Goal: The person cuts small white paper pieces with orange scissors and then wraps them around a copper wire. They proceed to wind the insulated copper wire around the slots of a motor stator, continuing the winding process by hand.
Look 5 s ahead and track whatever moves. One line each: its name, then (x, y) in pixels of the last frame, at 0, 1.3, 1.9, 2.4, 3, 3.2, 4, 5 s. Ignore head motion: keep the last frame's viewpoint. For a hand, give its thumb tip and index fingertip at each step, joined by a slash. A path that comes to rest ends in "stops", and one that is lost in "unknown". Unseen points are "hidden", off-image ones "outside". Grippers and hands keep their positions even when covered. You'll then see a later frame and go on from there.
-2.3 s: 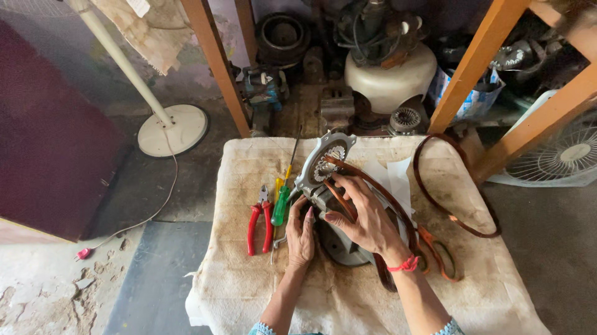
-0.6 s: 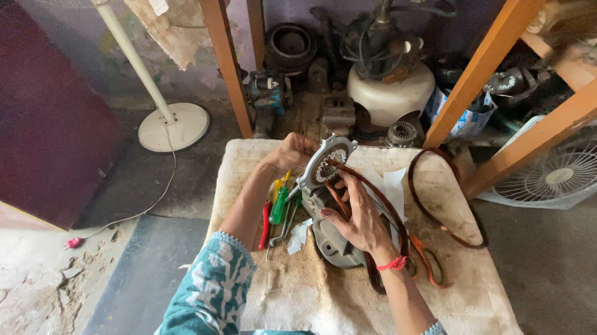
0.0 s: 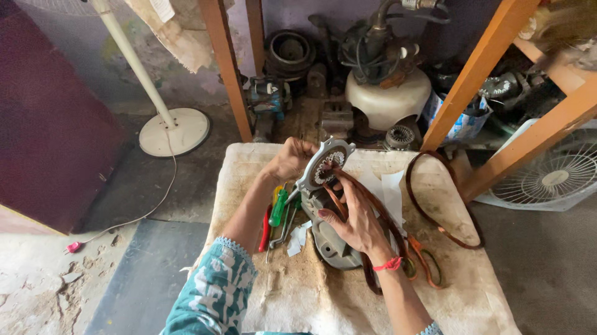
copper wire coil: (375, 203) (376, 211) (372, 215) (374, 215) (375, 217) (375, 216) (373, 212) (351, 221)
right hand: (317, 213)/(335, 168) (316, 216)/(340, 170) (316, 217)/(340, 171) (315, 217)/(342, 169) (316, 218)/(344, 167) (317, 216)/(343, 169) (318, 212)/(343, 166) (342, 182)/(342, 193)

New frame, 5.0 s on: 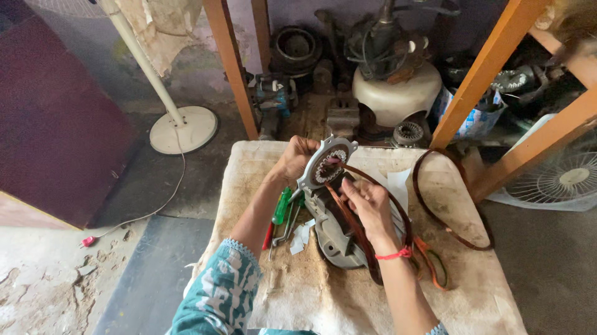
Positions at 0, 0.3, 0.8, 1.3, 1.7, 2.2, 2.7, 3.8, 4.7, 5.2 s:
left hand: (331, 161)/(331, 158) (329, 162)/(327, 161) (325, 158)/(325, 156) (322, 158)/(324, 156) (322, 159)/(323, 157) (325, 158)/(326, 157) (325, 159)/(326, 157) (322, 154)/(319, 162) (319, 157)/(322, 163) (321, 160)/(325, 159)
right hand: (344, 182)/(344, 194) (356, 166)/(365, 168) (346, 166)/(347, 169) (348, 167)/(351, 168) (347, 156)/(345, 174) (342, 169)/(344, 173) (347, 169)/(347, 169) (348, 164)/(346, 165) stops

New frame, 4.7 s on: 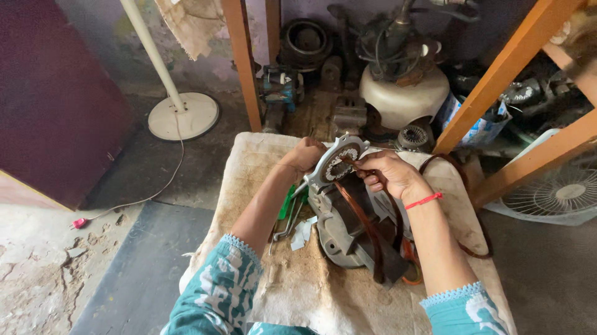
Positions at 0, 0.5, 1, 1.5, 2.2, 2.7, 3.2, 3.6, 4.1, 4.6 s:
left hand: (329, 153)/(331, 160) (332, 156)/(336, 155) (331, 155)/(335, 154) stops

